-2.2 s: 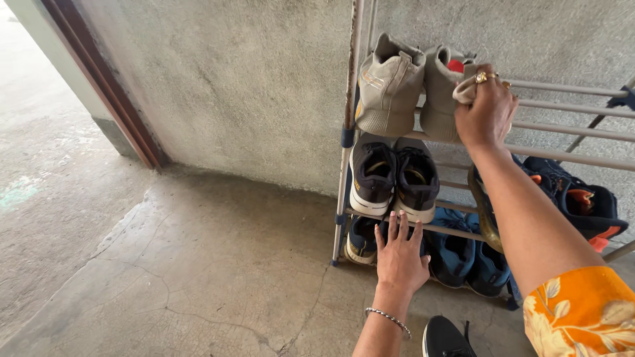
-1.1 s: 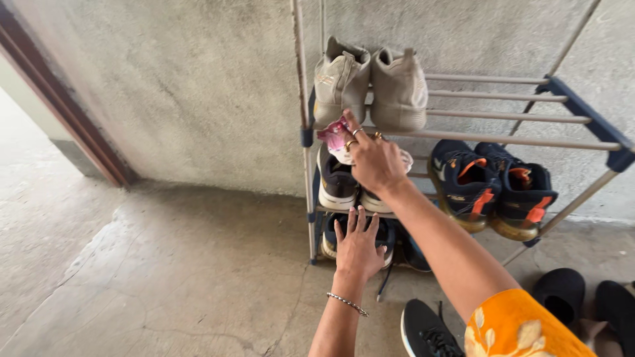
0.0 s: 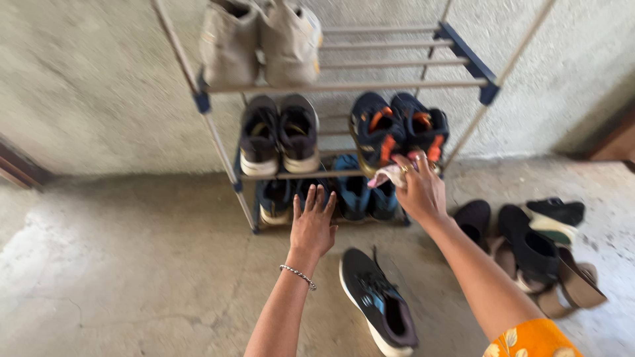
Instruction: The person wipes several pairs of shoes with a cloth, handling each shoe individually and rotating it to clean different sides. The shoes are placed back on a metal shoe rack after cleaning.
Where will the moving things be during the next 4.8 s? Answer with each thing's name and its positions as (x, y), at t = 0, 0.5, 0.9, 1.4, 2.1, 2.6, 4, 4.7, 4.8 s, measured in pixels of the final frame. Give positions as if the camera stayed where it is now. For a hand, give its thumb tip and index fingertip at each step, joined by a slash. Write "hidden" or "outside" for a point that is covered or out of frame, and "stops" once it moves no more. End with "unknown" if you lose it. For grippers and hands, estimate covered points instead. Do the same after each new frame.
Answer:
white and pink cloth: (388, 177) (403, 294) (394, 278) (395, 267) (325, 252) (379, 259) (411, 278) (397, 280) (396, 282)
black lace-up sneaker with white sole and blue logo: (377, 300) (377, 300) (377, 300) (377, 300) (377, 300) (377, 300) (377, 300) (369, 279) (368, 280)
left hand: (336, 228)/(333, 190) (368, 306)/(365, 275) (374, 282)/(365, 271) (376, 272)/(359, 247) (327, 252)/(324, 244) (357, 276)/(356, 265) (372, 290)/(365, 268) (373, 290)/(379, 296) (376, 293)/(383, 300)
right hand: (402, 182)/(396, 156) (402, 293)/(415, 281) (411, 265)/(401, 268) (398, 240)/(389, 245) (392, 302)/(383, 286) (410, 251)/(404, 245) (413, 272)/(413, 263) (391, 300)/(401, 274) (391, 298)/(401, 280)

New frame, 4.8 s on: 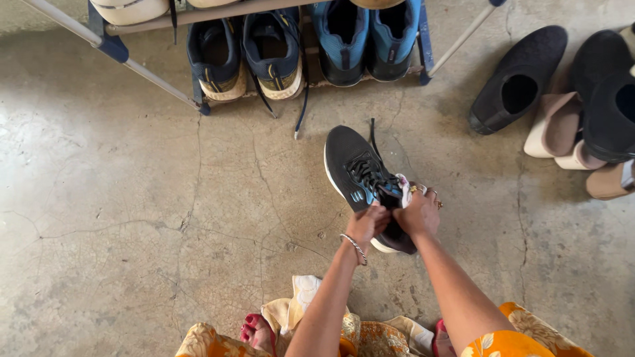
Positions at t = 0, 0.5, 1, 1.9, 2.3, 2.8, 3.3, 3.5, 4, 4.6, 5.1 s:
white and pink cloth: (404, 189) (393, 183) (471, 186) (416, 192) (336, 241) (321, 272) (311, 247) (389, 190) (288, 273) (317, 281) (320, 274)
black lace-up sneaker with white sole and blue logo: (367, 186) (354, 158) (402, 96) (283, 205) (299, 178) (276, 212) (320, 173) (315, 176) (315, 183) (333, 177) (331, 200)
left hand: (376, 203)/(385, 209) (347, 172)/(366, 171) (360, 181)/(402, 153) (261, 284)/(377, 205) (181, 218)/(303, 178) (158, 257)/(265, 195) (208, 217)/(326, 187) (229, 227)/(288, 168) (210, 232)/(310, 193) (219, 225)/(329, 191) (225, 258)/(331, 209)
right hand: (395, 209)/(411, 186) (376, 193)/(391, 184) (427, 193)/(447, 175) (403, 257)/(379, 196) (377, 258)/(360, 208) (353, 296)/(316, 288) (324, 294)/(293, 268) (383, 249)/(374, 200) (309, 316)/(295, 281) (317, 325)/(299, 297) (337, 308)/(326, 280)

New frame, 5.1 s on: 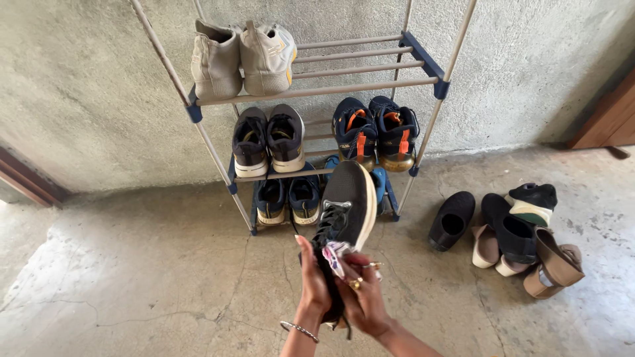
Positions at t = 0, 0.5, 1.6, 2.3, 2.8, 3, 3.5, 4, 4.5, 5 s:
white and pink cloth: (337, 257) (402, 192) (439, 190) (364, 215) (367, 215) (368, 222) (349, 248) (347, 254) (338, 251) (356, 239)
black lace-up sneaker with white sole and blue logo: (340, 228) (364, 232) (354, 239) (327, 240) (327, 244) (323, 246) (320, 244) (324, 254) (325, 253) (335, 262)
left hand: (303, 241)/(340, 238) (377, 257)/(377, 240) (309, 246)/(328, 236) (313, 242)/(329, 237) (327, 257)/(338, 249) (311, 240)/(330, 231) (303, 231)/(332, 226) (307, 236)/(344, 236) (300, 241)/(334, 238) (364, 277)/(369, 273)
right hand: (345, 275)/(340, 258) (404, 203)/(403, 196) (435, 192)/(432, 188) (388, 235)/(378, 207) (377, 243)/(365, 221) (381, 230)/(372, 217) (359, 264)/(341, 258) (345, 272)/(336, 255) (343, 271)/(323, 261) (360, 244)/(351, 238)

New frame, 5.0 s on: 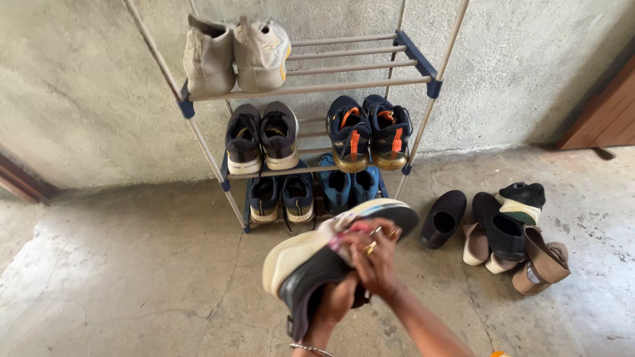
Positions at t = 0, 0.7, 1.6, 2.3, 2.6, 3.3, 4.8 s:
white and pink cloth: (347, 234) (344, 227) (337, 233) (429, 211) (409, 190) (350, 240) (346, 225)
black lace-up sneaker with white sole and blue logo: (327, 258) (319, 259) (321, 259) (332, 251) (335, 248) (316, 232) (306, 259)
left hand: (356, 272)/(361, 268) (353, 274)/(355, 264) (348, 270)/(354, 260) (330, 251)/(343, 249) (319, 241)/(343, 235) (291, 238)/(322, 228) (316, 255)/(328, 253)
right hand: (352, 239)/(343, 234) (353, 238)/(346, 231) (345, 247)/(341, 243) (437, 210)/(432, 208) (394, 214)/(409, 193) (346, 252)/(343, 248) (353, 236)/(341, 230)

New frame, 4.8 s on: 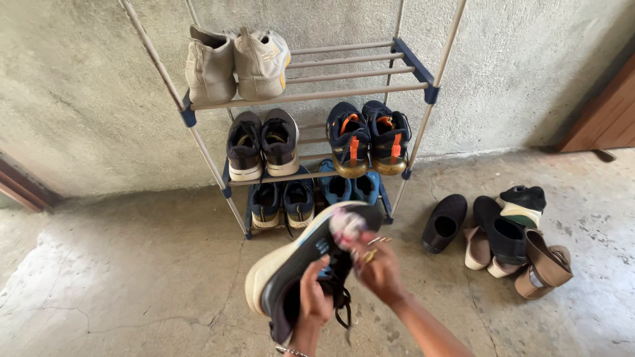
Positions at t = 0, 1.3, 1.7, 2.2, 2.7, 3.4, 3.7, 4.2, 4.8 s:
white and pink cloth: (348, 228) (400, 191) (370, 226) (367, 223) (303, 269) (329, 216) (361, 217) (336, 209) (330, 216)
black lace-up sneaker with white sole and blue logo: (310, 263) (340, 242) (330, 240) (322, 241) (298, 245) (317, 261) (328, 272) (333, 260) (322, 248)
left hand: (319, 258)/(331, 256) (322, 253)/(343, 244) (312, 249)/(331, 237) (299, 242)/(320, 228) (270, 243)/(298, 244) (352, 266)/(353, 255) (364, 284)/(366, 273) (358, 274)/(357, 263) (350, 265)/(348, 253)
right hand: (355, 239)/(343, 233) (389, 212)/(401, 191) (358, 242)/(355, 232) (365, 249)/(366, 229) (323, 297)/(299, 286) (344, 242)/(331, 230) (373, 239)/(363, 230) (352, 237)/(342, 236) (326, 261)/(322, 218)

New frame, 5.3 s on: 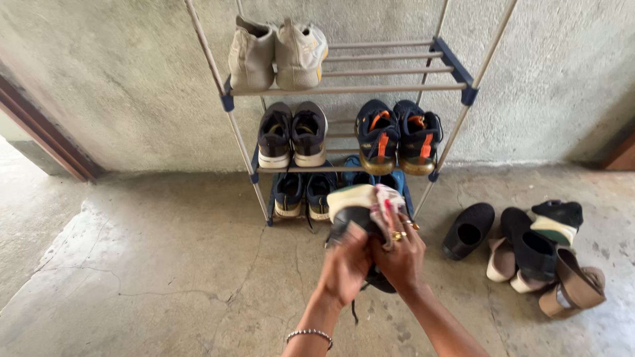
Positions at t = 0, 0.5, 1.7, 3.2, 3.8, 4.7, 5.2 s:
white and pink cloth: (388, 206) (371, 196) (386, 211) (369, 241) (396, 284) (351, 254) (342, 223)
black lace-up sneaker with white sole and blue logo: (359, 226) (355, 222) (356, 231) (322, 266) (327, 247) (320, 233) (326, 215)
left hand: (357, 232)/(371, 220) (323, 218)/(352, 211) (318, 212)/(344, 210) (340, 224)/(326, 256) (372, 276)/(347, 274) (312, 225)/(335, 222) (309, 217)/(340, 212)
right hand: (373, 236)/(382, 209) (351, 225)/(340, 210) (371, 239)/(367, 223) (366, 238)/(364, 213) (352, 251)/(360, 257) (344, 250)/(336, 240) (345, 250)/(340, 229)

